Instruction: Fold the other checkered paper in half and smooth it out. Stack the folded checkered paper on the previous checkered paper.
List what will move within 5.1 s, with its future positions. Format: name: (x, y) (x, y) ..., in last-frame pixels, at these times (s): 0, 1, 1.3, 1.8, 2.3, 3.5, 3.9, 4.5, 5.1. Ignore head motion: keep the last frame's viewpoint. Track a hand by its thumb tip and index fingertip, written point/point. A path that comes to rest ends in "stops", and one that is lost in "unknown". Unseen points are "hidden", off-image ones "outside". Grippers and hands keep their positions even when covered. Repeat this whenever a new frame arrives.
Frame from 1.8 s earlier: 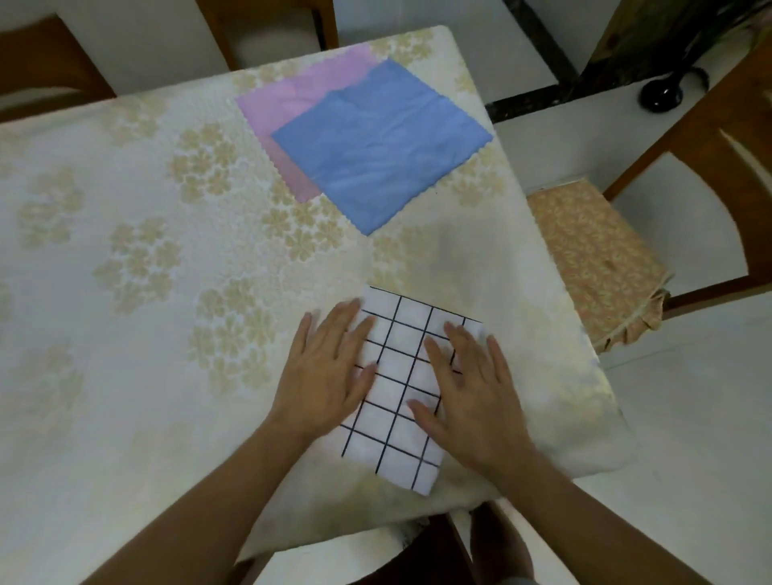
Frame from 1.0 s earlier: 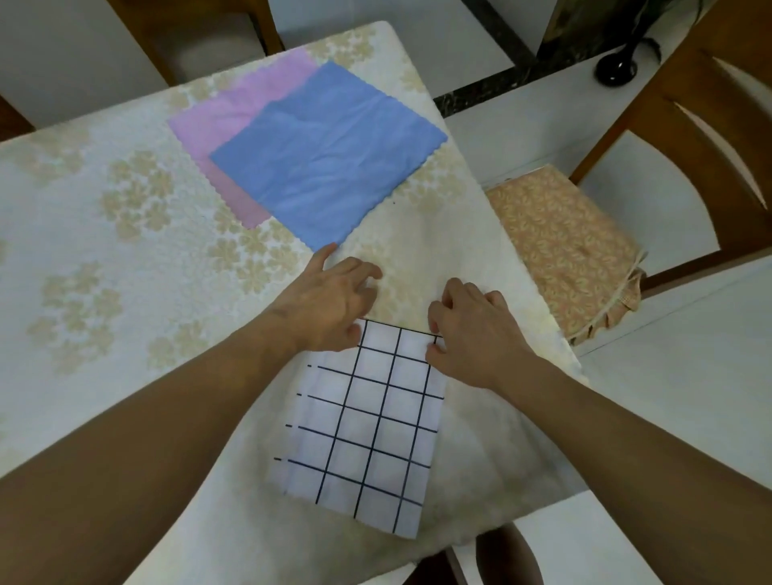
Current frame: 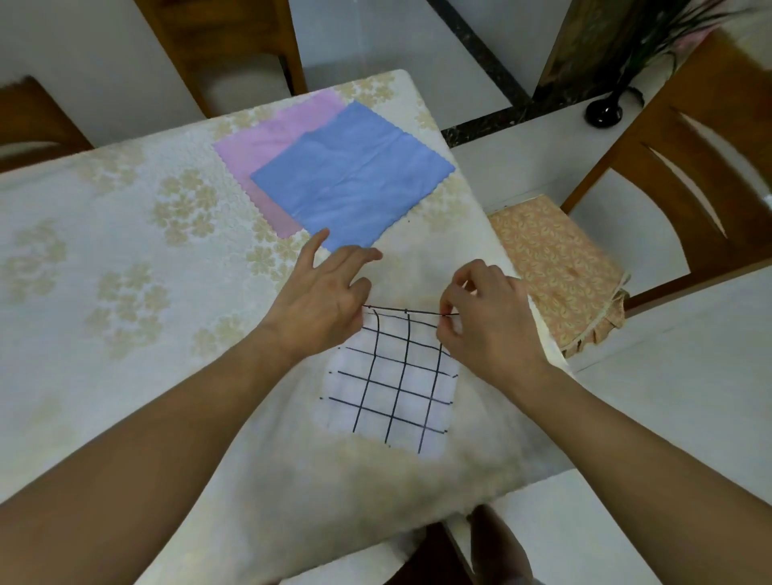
white checkered paper: (392, 374) (392, 405) (390, 405) (392, 402) (390, 400) (395, 403) (400, 413) (363, 416) (317, 495)
left hand: (350, 299)/(345, 301) (340, 427)/(336, 428) (364, 411)/(369, 385) (377, 394)/(374, 349) (386, 398)/(384, 354) (340, 388)/(329, 393) (346, 396)/(343, 412) (302, 419)/(314, 409) (225, 549)/outside
right hand: (453, 320)/(451, 315) (442, 466)/(442, 456) (416, 421)/(427, 392) (385, 405)/(413, 356) (393, 399)/(419, 356) (438, 401)/(453, 413) (440, 404)/(445, 413) (409, 386)/(408, 388) (356, 403)/(367, 431)

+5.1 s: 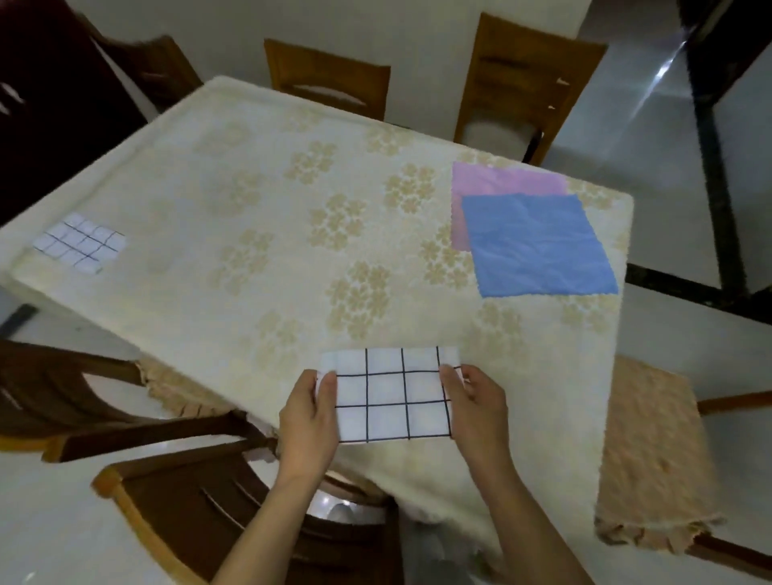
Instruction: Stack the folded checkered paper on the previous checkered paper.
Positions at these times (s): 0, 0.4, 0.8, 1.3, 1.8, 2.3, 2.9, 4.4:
white checkered paper: (390, 393) (332, 467) outside outside outside outside outside outside
left hand: (332, 373)/(327, 405) (249, 487)/(270, 493) outside outside outside outside outside outside
right hand: (445, 368)/(439, 389) (384, 407)/(380, 427) (180, 565)/outside outside outside outside outside outside

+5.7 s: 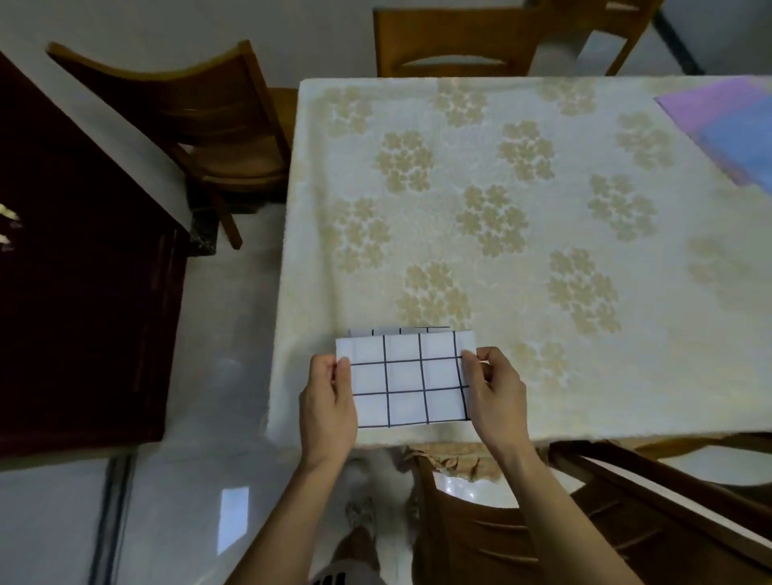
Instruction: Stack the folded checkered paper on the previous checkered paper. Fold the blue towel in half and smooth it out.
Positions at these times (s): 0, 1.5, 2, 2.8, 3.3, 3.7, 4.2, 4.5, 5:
left hand: (344, 361)/(346, 373) (342, 315)/(332, 299) (395, 216)/(383, 132) outside unknown
right hand: (469, 353)/(463, 369) (476, 320)/(479, 316) (489, 224)/(527, 148) outside unknown

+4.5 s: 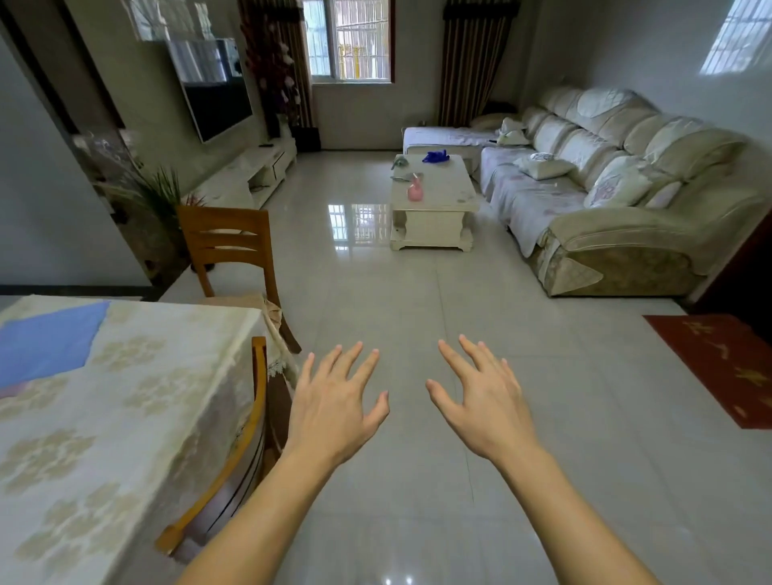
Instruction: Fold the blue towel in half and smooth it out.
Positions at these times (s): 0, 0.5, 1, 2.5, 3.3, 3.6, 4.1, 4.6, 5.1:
left hand: (385, 392)/(372, 352) (363, 305)/(355, 283) (388, 264)/(380, 251) (358, 185)/(348, 183) (309, 171)/(299, 172) (297, 162)/(287, 162) (285, 155)/(273, 156) (261, 161)/(247, 162) (210, 159)/(194, 159)
right hand: (435, 384)/(442, 339) (402, 292)/(414, 275) (415, 253)/(422, 244) (373, 180)/(374, 177) (323, 169)/(321, 168) (310, 159)/(305, 160) (296, 153)/(289, 152) (271, 158)/(263, 154) (215, 152)/(206, 149)

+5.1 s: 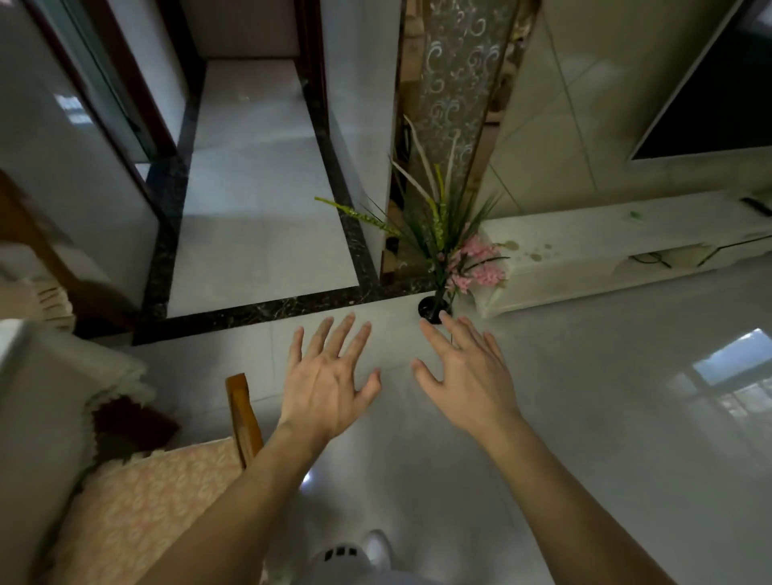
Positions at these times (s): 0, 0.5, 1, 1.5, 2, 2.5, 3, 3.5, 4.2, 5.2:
left hand: (378, 369)/(362, 323) (324, 302)/(303, 268) (294, 217)/(270, 196) (220, 132)/(182, 115) (123, 156)/(71, 141) outside outside outside outside outside
right hand: (416, 360)/(425, 318) (351, 288)/(354, 255) (315, 213)/(311, 187) (248, 129)/(232, 104) (155, 143)/(129, 126) outside outside outside outside outside

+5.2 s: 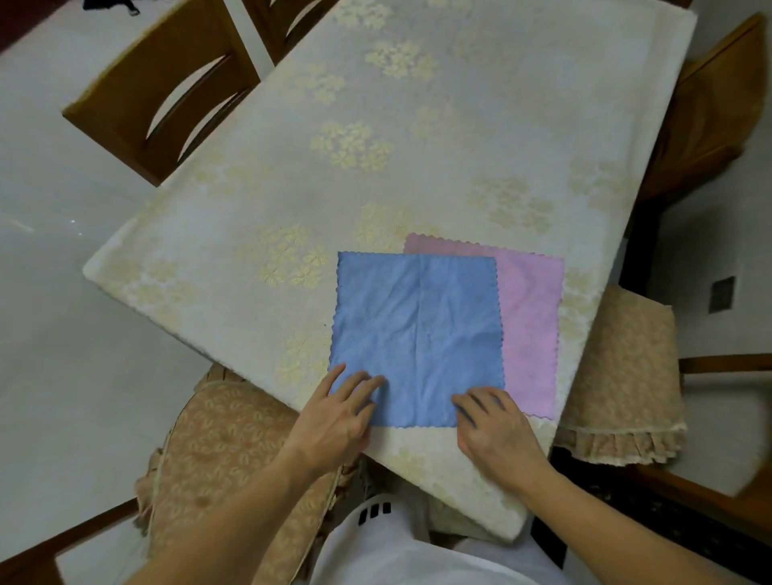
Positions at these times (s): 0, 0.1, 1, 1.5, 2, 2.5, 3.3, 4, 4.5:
blue towel: (417, 338) (418, 338) (417, 343) (431, 413) (444, 479) (434, 434) (429, 419) stops
left hand: (364, 421)/(363, 411) (364, 416)/(364, 409) (336, 420)/(333, 402) (353, 517)/(342, 494) outside (329, 461)/(327, 463) (331, 377)/(330, 371) (419, 425)/(415, 382) (401, 420)/(379, 374)
right hand: (473, 413)/(468, 419) (473, 411)/(468, 421) (502, 438)/(490, 428) (534, 516)/(531, 514) (563, 566)/(569, 576) (529, 431)/(534, 436) (496, 373)/(500, 372) (429, 414)/(443, 374) (459, 423)/(484, 378)

